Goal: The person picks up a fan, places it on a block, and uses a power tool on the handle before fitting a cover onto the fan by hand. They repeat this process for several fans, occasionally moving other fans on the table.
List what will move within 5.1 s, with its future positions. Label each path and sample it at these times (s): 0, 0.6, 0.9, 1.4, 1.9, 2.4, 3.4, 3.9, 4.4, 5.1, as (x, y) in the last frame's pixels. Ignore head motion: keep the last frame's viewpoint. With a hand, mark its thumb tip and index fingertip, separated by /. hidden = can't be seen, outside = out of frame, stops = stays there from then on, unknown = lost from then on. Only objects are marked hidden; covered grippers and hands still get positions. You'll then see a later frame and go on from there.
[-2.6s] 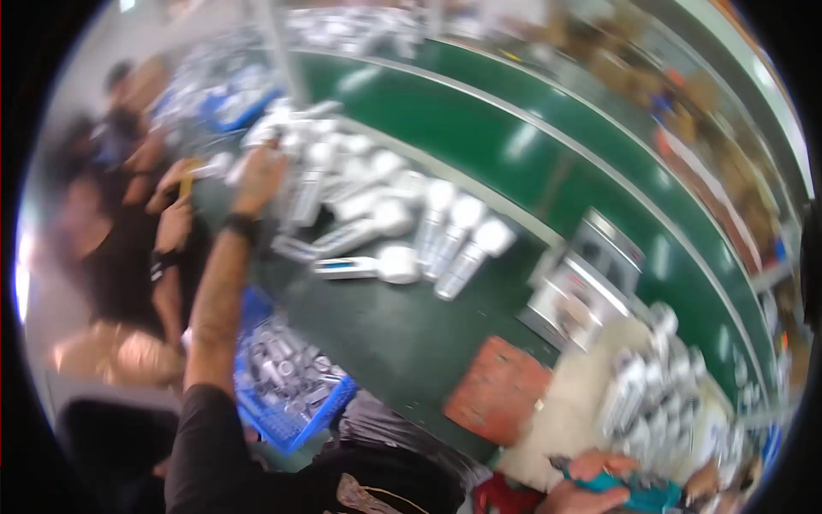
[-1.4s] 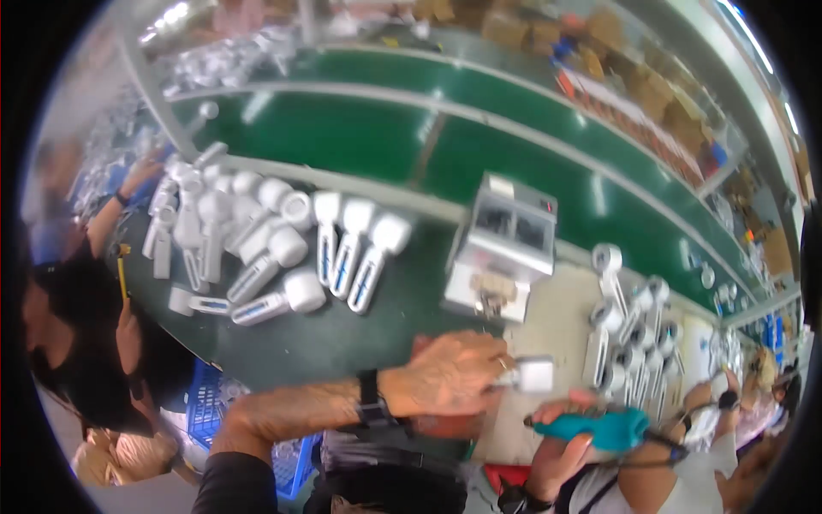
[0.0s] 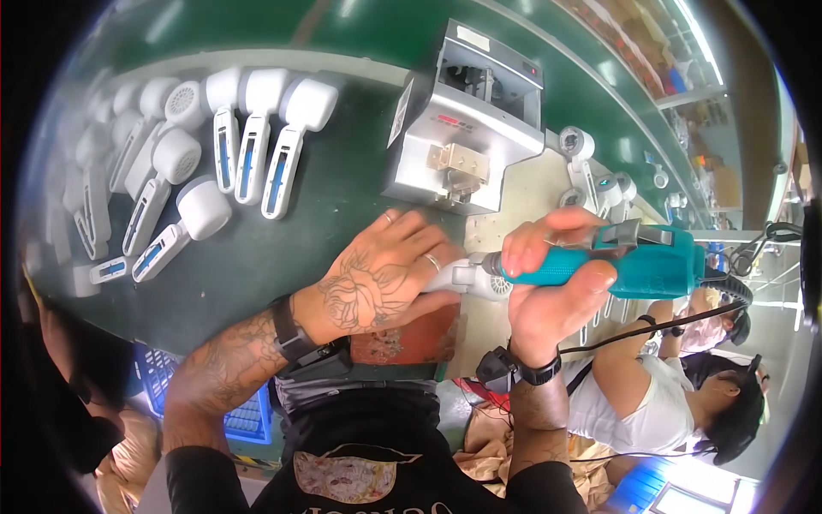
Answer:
teal electric screwdriver: (610, 266) (592, 262) (611, 187) (626, 278) (590, 303) (601, 311) (605, 397) (597, 404) (593, 405) (643, 278)
white handheld fan: (460, 276) (460, 276) (455, 278) (461, 277) (461, 274) (462, 274) (250, 180) hidden hidden hidden
white handheld fan: hidden hidden hidden hidden (572, 232) (572, 232) (572, 232) (572, 232) (553, 236) (479, 297)
left hand: (448, 295)/(452, 258) (447, 295)/(451, 258) (443, 295)/(455, 259) (448, 288)/(452, 255) (442, 287)/(457, 257) (440, 287)/(456, 259) (235, 238)/(212, 194) (263, 178)/(248, 136) (551, 252)/(528, 221) (452, 296)/(456, 268)
right hand: (623, 282)/(553, 212) (582, 258)/(535, 230) (598, 165)/(544, 140) (630, 280)/(561, 219) (596, 313)/(539, 260) (628, 335)/(561, 266) (629, 420)/(593, 376) (589, 433)/(552, 377) (580, 429)/(552, 371) (659, 287)/(592, 214)

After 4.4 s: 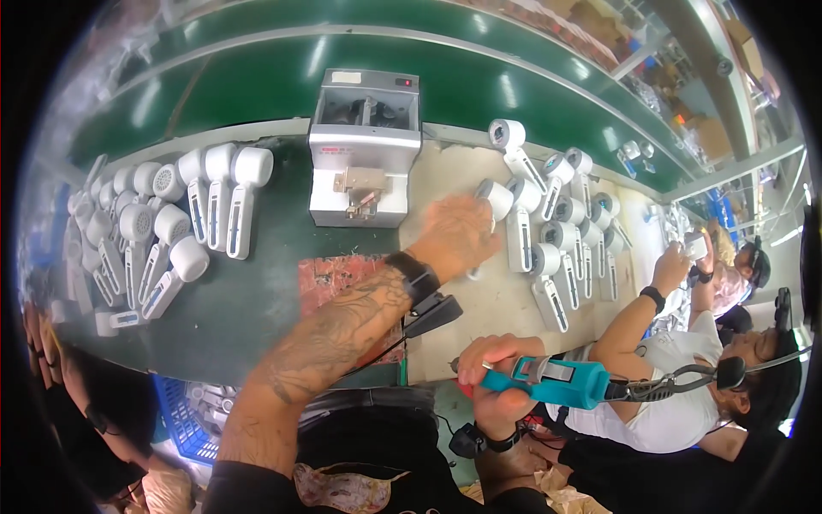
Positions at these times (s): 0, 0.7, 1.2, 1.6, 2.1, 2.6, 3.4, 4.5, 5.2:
teal electric screwdriver: (542, 379) (515, 214) (422, 138) (470, 209) (460, 208) (437, 139) (471, 253) (499, 338) (531, 341)
white handheld fan: (485, 224) (385, 282) (354, 270) (362, 270) (363, 267) (355, 271) (360, 269) (81, 274) hidden
left hand: (500, 242)/(473, 220) (390, 296)/(390, 271) (385, 292)/(380, 258) (385, 294)/(379, 260) (384, 292)/(381, 256) (377, 285)/(377, 260) (369, 283)/(376, 261) (98, 293)/(91, 286) (111, 243)/(106, 220)
right hand: (521, 404)/(492, 350) (524, 213)/(455, 177) (387, 136)/(378, 142) (436, 213)/(421, 193) (418, 212)/(417, 214) (402, 129)/(388, 134) (440, 262)/(429, 231) (579, 349)/(520, 303) (495, 348)/(479, 308)

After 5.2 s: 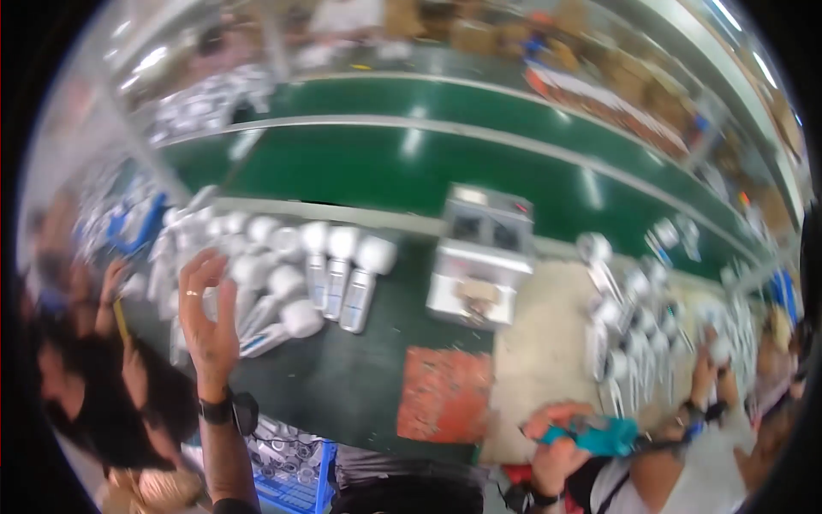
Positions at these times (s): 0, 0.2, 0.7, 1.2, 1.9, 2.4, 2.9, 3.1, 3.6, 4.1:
teal electric screwdriver: (591, 436) (585, 437) (605, 461) (607, 430) (626, 416) (573, 290) (537, 284) (570, 330) (563, 339) (564, 300)
white handheld fan: (598, 337) (598, 337) (600, 328) (598, 343) (505, 389) (487, 384) (478, 375) (492, 374) (486, 375) (484, 374)
left hand: (230, 287)/(228, 266) (520, 347)/(520, 319) (605, 341)/(581, 326) (592, 352)/(586, 324) (496, 396)/(501, 379) (481, 392)/(484, 366) (475, 387)/(483, 358) stops
right hand: (563, 439)/(554, 406) (557, 451)/(552, 411) (573, 467)/(575, 436) (585, 443)/(581, 405) (641, 425)/(597, 397) (552, 277)/(527, 267) (513, 280)/(499, 278) (546, 330)/(530, 308) (537, 336)/(525, 329) (533, 285)/(520, 283)

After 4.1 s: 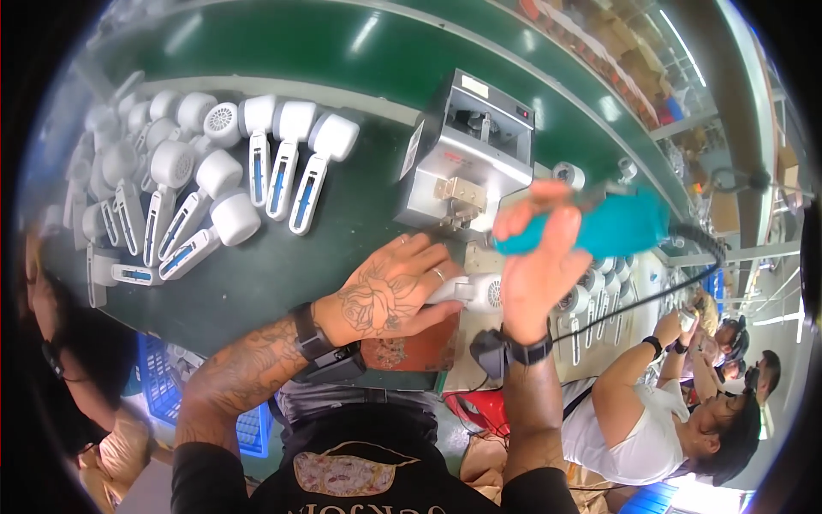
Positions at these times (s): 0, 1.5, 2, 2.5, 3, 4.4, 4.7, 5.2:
teal electric screwdriver: (588, 227) (560, 297) (572, 328) (582, 357) (603, 397) (566, 188) (553, 190) (581, 274)
white handheld fan: (459, 292) (458, 298) (407, 237) (62, 167) hidden hidden hidden hidden
white handheld fan: hidden hidden (547, 270) (547, 270) (547, 270) (458, 299) (452, 296) (459, 300)
left hand: (450, 303)/(455, 274) (451, 307)/(463, 273) (379, 253)/(373, 215) (80, 150)/(66, 156) (550, 305)/(537, 282) (445, 318)/(459, 283) stops
right hand: (562, 203)/(532, 196) (544, 292)/(523, 281) (634, 375)/(607, 348) (603, 356)/(573, 329) (597, 415)/(571, 369) (541, 174)/(516, 162) (530, 180)/(505, 175) (566, 274)/(532, 240)

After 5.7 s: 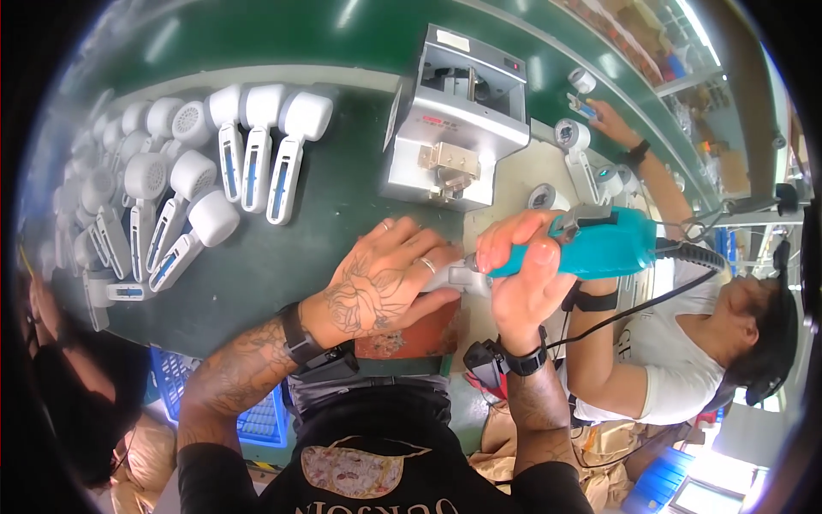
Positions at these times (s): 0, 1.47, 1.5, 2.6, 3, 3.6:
teal electric screwdriver: (578, 248) (581, 291) (584, 291) (598, 339) (597, 369) (593, 364)
white handheld fan: (455, 276) (454, 271) (454, 271) (50, 212) hidden hidden
left hand: (446, 293)/(456, 254) (436, 282)/(460, 254) (437, 282)/(461, 254) (52, 208)/(43, 215) unknown
right hand: (547, 250)/(520, 231) (561, 290)/(531, 257) (561, 289)/(532, 261) (608, 340)/(565, 310) (579, 363)/(555, 329) (589, 370)/(568, 323)

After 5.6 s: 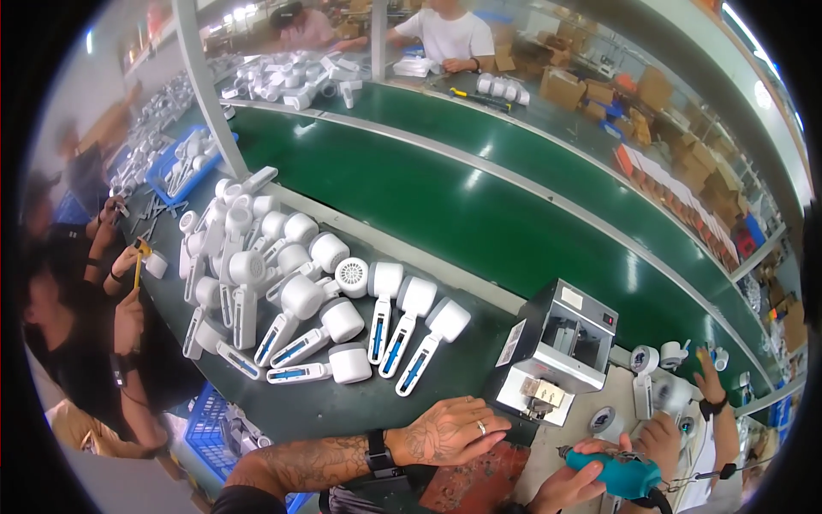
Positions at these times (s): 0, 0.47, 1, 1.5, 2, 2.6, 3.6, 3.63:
teal electric screwdriver: hidden (613, 474) (612, 471) (611, 472) (612, 471) (632, 457) (607, 512) outside
left hand: (495, 436)/(506, 424) (496, 439)/(502, 431) (495, 438)/(500, 430) (494, 439)/(497, 431) (494, 440)/(497, 432) (498, 438)/(499, 432) (536, 464)/(543, 460) (546, 472)/(553, 466)

